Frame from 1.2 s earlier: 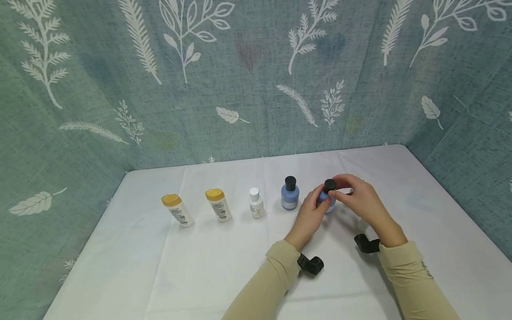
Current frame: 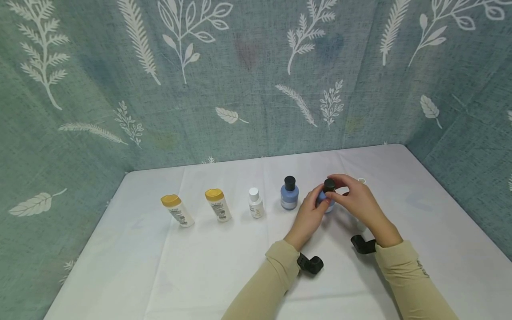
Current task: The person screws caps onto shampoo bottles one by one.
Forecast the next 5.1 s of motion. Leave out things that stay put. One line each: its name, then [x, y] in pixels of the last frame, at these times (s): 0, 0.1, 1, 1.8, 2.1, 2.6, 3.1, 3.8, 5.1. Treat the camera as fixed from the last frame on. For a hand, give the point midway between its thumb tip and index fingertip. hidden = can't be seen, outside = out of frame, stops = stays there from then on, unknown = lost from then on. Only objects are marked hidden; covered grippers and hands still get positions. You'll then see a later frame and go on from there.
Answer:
left hand: [318, 189] [318, 189] [318, 189] [316, 188] [316, 188] [317, 185] [326, 178] [354, 182] [349, 185]
right hand: [317, 185] [317, 186] [317, 185] [317, 184] [317, 183] [322, 174] [340, 163] [363, 172] [349, 223]

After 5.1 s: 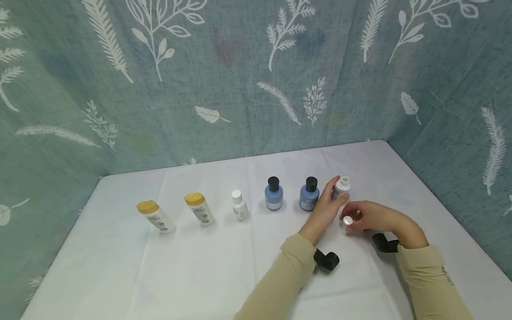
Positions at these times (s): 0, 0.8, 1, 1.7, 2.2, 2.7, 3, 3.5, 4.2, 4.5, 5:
white bottle cap: [347, 222] [354, 208] [359, 197] [360, 176] [349, 179] [346, 182] stops
right hand: [333, 222] [340, 208] [344, 196] [346, 174] [337, 179] [334, 182] [334, 182] [335, 182] [334, 182] [337, 180] [340, 182]

